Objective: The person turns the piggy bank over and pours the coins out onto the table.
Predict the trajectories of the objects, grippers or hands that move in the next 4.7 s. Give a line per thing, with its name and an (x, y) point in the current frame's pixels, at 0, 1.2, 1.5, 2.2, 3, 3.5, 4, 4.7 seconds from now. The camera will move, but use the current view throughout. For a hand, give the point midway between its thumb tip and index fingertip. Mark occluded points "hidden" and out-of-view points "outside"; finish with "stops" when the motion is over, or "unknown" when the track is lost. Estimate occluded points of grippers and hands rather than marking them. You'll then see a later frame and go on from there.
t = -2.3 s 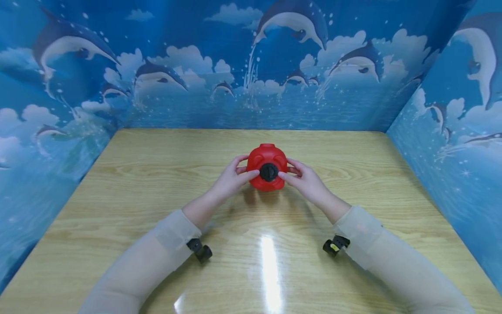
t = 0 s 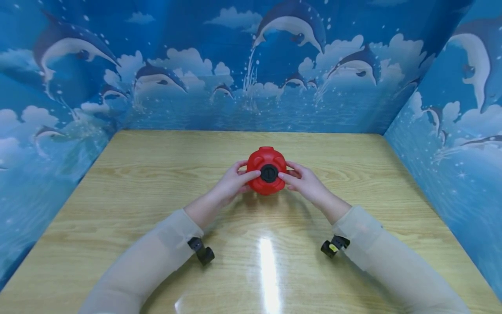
right hand: (281, 167) (278, 165) (275, 169) (269, 175) stops

